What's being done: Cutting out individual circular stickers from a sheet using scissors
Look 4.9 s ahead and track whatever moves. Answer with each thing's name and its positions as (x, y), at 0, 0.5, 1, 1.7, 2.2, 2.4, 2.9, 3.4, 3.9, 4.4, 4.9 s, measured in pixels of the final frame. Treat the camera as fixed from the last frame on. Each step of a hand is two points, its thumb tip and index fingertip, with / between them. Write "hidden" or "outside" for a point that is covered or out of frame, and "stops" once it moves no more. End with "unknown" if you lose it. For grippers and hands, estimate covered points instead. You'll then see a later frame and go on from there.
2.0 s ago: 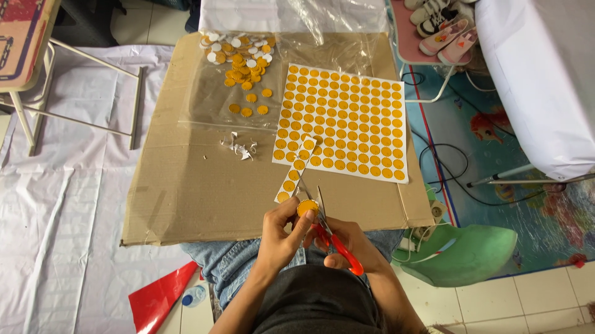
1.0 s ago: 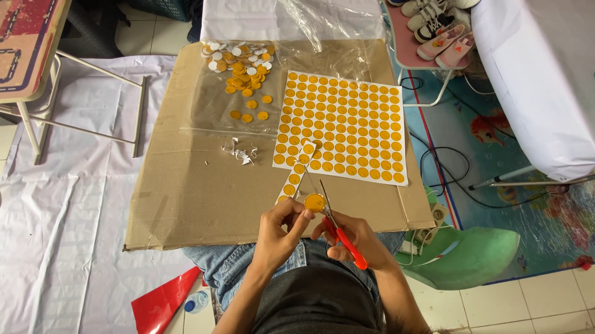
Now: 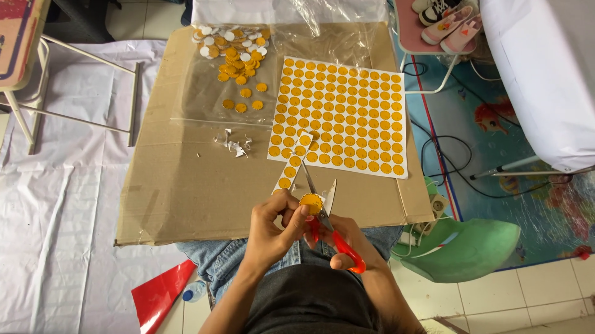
round yellow sticker: (311, 204) (314, 205) (311, 209) (313, 210) (314, 211) (317, 212) (309, 209) (304, 214) stops
left hand: (308, 206)/(297, 223) (310, 205)/(298, 224) (307, 211)/(295, 227) (308, 212)/(300, 232) (311, 215)/(301, 234) (314, 217)/(301, 235) (304, 213)/(295, 231) (297, 214)/(283, 233) stops
right hand: (331, 270)/(303, 228) (335, 268)/(314, 234) (337, 263)/(308, 234) (336, 266)/(308, 237) (332, 264)/(313, 240) (333, 265)/(317, 239) (321, 263)/(305, 237) (331, 271)/(298, 238) (329, 271)/(300, 234) (330, 271)/(303, 237) (326, 268)/(305, 239)

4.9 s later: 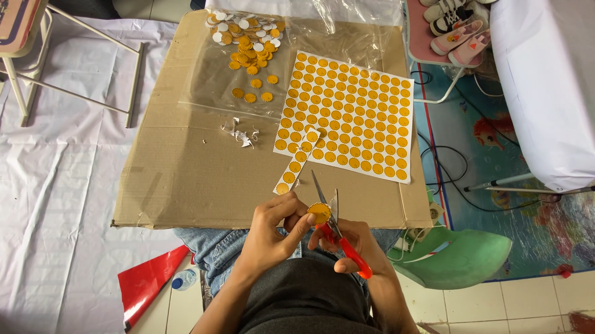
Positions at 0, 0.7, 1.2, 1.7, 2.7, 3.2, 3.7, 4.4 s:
left hand: (313, 214)/(299, 230) (319, 215)/(308, 236) (317, 220)/(308, 233) (317, 219)/(309, 231) (321, 219)/(315, 238) (321, 219)/(315, 238) (313, 212)/(306, 224) (314, 210)/(299, 224)
right hand: (338, 268)/(314, 238) (341, 267)/(314, 236) (354, 275)/(316, 239) (352, 275)/(317, 236) (346, 272)/(318, 232) (343, 268)/(320, 236) (335, 264)/(314, 227) (331, 262)/(311, 224)

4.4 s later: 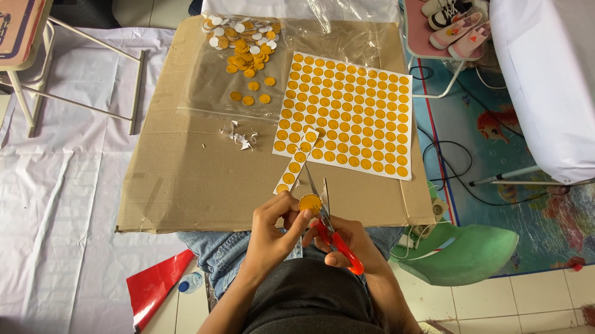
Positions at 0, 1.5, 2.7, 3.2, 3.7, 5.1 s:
round yellow sticker: (310, 204) (311, 213) (313, 215) (318, 215) (320, 214) (314, 212)
left hand: (309, 210)/(295, 225) (309, 215)/(292, 230) (312, 218)/(290, 234) (320, 219)/(299, 234) (321, 220)/(299, 234) (309, 213)/(294, 234)
right hand: (328, 261)/(308, 224) (337, 271)/(311, 233) (340, 274)/(314, 239) (340, 272)/(318, 237) (339, 269)/(318, 236) (340, 271)/(310, 237)

